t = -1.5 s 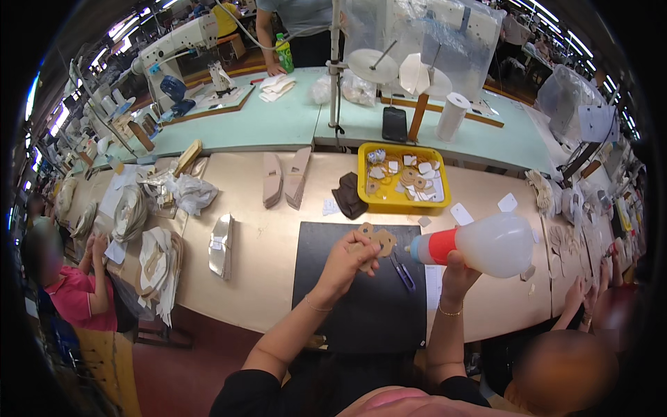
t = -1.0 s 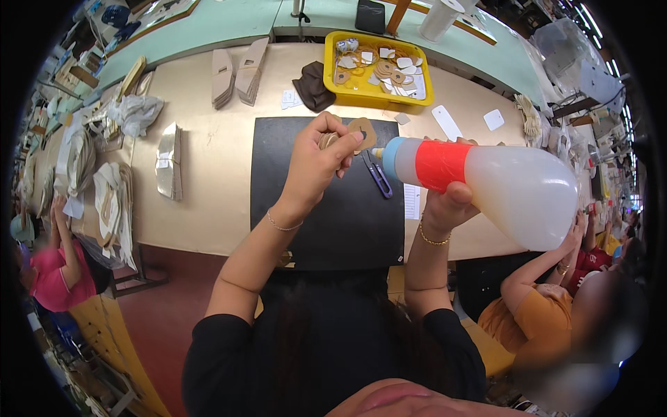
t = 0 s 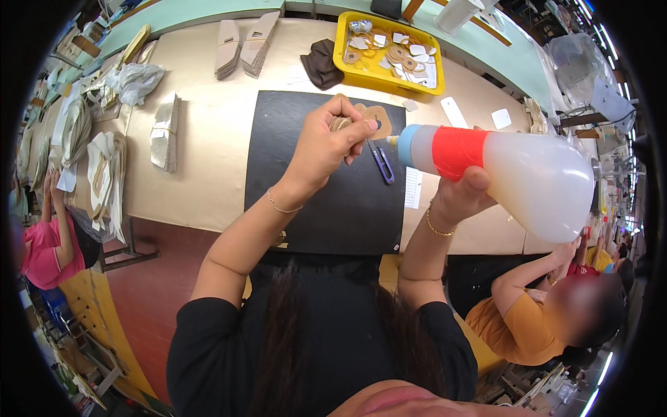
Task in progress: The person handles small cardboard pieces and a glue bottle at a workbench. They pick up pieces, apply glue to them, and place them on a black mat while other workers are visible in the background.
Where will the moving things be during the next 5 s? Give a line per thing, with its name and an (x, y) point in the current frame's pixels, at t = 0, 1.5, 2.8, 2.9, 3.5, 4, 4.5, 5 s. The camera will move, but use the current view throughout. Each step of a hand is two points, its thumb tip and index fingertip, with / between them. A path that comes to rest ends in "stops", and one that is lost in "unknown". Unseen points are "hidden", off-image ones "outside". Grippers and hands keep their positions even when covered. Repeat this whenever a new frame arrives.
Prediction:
glue bottle with red band: (500, 169) (478, 146) (473, 167) (470, 163) (472, 156) (480, 145) (477, 141) (492, 141)
stack of small cardboard pieces: (342, 126) (329, 143) (334, 139) (332, 139) (317, 117) (325, 131) (339, 146) (339, 144)
brown cardboard piece with hole: (376, 122) (356, 117) stops
brown cardboard piece with hole: hidden (353, 146) (364, 136) (364, 136) (338, 107) stops
left hand: (376, 123)/(359, 124) (355, 137)/(352, 136) (364, 136)/(351, 138) (364, 134)/(351, 136) (338, 111)/(330, 114) (336, 126)/(341, 115) (366, 147)/(365, 146) (364, 143)/(365, 144)
right hand: (469, 176)/(496, 140) (441, 149)/(471, 124) (431, 171)/(473, 135) (427, 167)/(470, 131) (439, 168)/(472, 135) (451, 151)/(479, 127) (432, 145)/(464, 119) (458, 144)/(485, 121)

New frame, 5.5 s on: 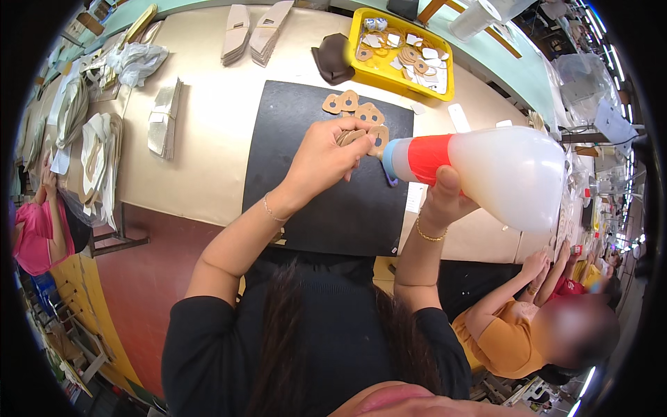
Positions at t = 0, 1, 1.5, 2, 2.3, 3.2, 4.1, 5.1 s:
glue bottle with red band: (482, 169) (496, 175) (494, 173) (496, 174) (516, 182) (502, 157) (502, 173) (491, 158)
stack of small cardboard pieces: (351, 138) (329, 128) (344, 138) (350, 140) (341, 138) (347, 146) (343, 133) (354, 148)
brown cardboard piece with hole: (377, 141) (349, 102) (349, 102) (349, 102) (349, 102) (349, 102) hidden hidden
brown cardboard piece with hole: hidden hidden hidden hidden hidden hidden (356, 132) (381, 155)
left hand: (376, 137)/(373, 136) (342, 119)/(346, 117) (373, 137)/(369, 134) (380, 142)/(377, 137) (369, 143)/(365, 130) (376, 152)/(375, 152) (357, 126)/(366, 116) (381, 154)/(377, 148)
right hand: (437, 171)/(466, 146) (481, 177)/(504, 157) (464, 173)/(495, 148) (462, 167)/(499, 148) (500, 182)/(527, 160) (471, 154)/(506, 134) (484, 176)/(508, 155) (454, 155)/(488, 136)

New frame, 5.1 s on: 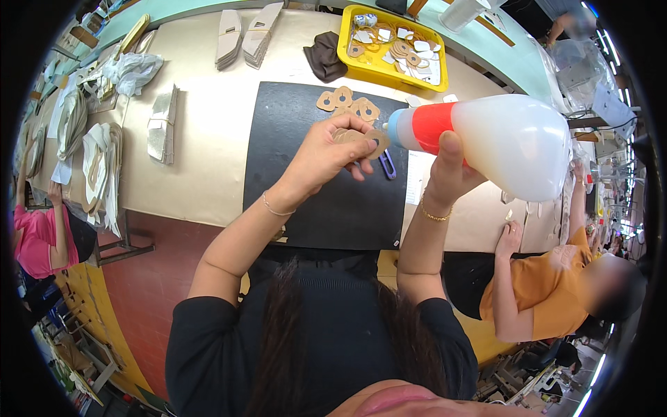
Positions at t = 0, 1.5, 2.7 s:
glue bottle with red band: (484, 138) (498, 170) (501, 155)
stack of small cardboard pieces: (348, 138) (349, 106) (347, 137)
brown cardboard piece with hole: (375, 143) (373, 112) (375, 112)
left hand: (375, 142)/(371, 136) (372, 106)/(369, 105) (374, 136)/(375, 143)
right hand: (445, 136)/(480, 117) (484, 177)/(507, 147) (471, 153)/(500, 131)

